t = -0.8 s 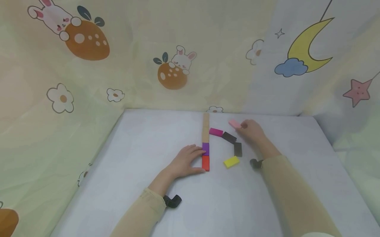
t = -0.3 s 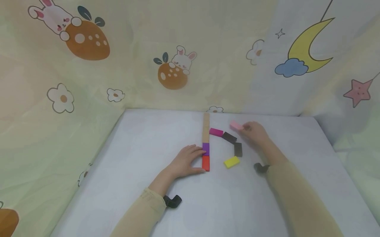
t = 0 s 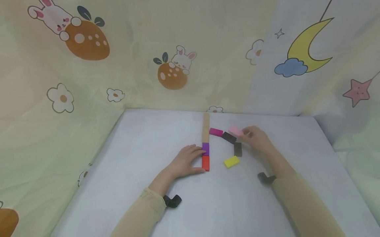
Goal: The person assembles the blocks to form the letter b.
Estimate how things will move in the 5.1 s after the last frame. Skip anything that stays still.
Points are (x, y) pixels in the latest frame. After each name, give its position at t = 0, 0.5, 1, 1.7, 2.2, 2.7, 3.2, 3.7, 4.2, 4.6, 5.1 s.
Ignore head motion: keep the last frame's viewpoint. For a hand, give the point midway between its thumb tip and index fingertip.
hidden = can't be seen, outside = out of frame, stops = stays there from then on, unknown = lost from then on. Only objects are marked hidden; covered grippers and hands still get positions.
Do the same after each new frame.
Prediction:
light pink block: (236, 132) (223, 154) (217, 164) stops
right hand: (243, 134) (230, 157) (222, 167) (224, 167) (224, 167) (225, 168) (244, 147) (240, 151) stops

